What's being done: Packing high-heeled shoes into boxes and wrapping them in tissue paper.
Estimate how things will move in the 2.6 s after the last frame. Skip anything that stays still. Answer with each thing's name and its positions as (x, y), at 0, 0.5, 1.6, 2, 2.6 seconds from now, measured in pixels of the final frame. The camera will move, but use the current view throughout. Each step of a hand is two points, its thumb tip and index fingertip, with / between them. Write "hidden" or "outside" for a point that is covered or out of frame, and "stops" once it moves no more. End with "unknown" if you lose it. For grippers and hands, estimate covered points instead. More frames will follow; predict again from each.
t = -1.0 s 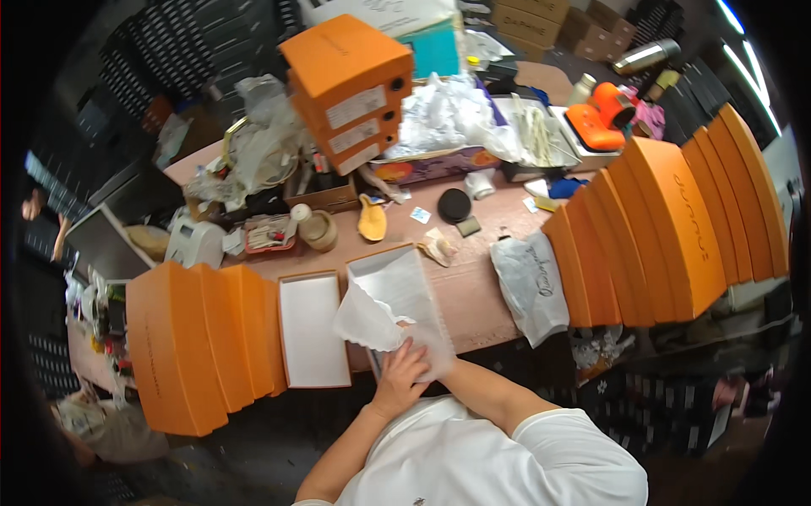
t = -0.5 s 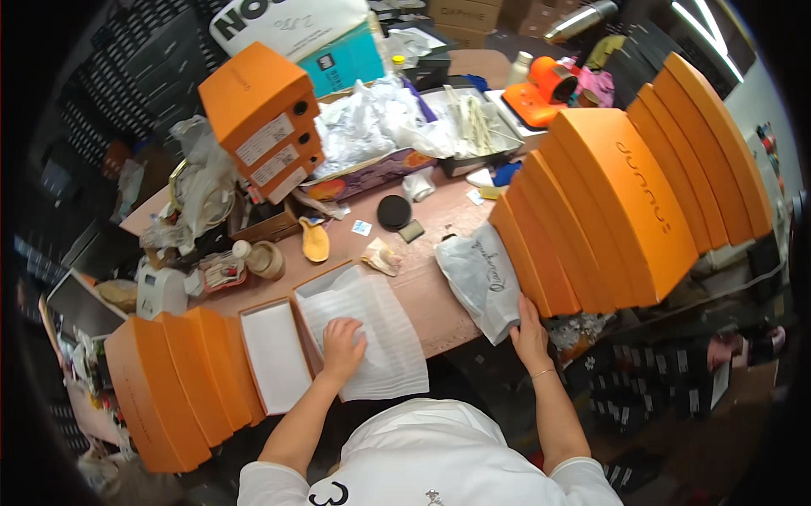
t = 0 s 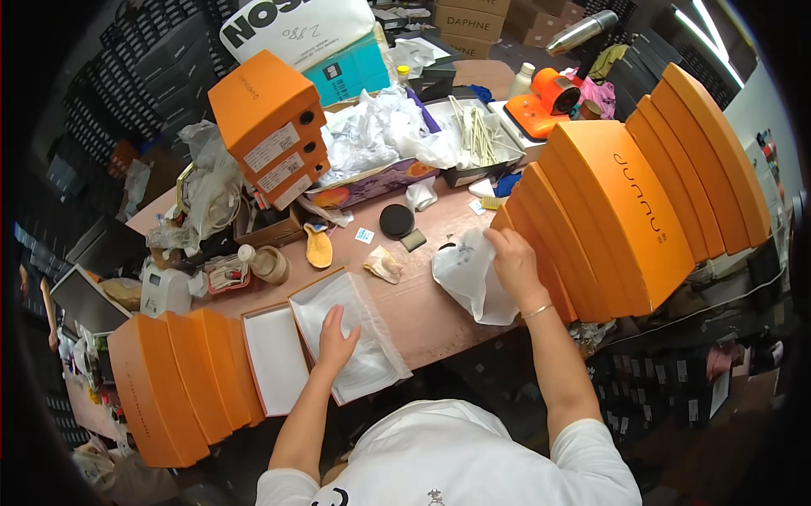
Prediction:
shoe in white dust bag: (474, 277) (313, 368) (343, 321) (343, 321) hidden
white wrapping sheet: (355, 335) (346, 326) (381, 352) (385, 338) (385, 338)
orange shoebox lid with white interior: (275, 358) (275, 358) (275, 358) (287, 360) (344, 321)
left hand: (367, 328)/(343, 306) (336, 372)/(327, 348) (312, 365)/(289, 355) (324, 382)/(319, 377) (314, 379)/(313, 365)
right hand: (498, 247)/(488, 233) (414, 425)/(397, 426) (390, 334)/(388, 338) (441, 323)/(440, 311) (376, 326)/(376, 312)

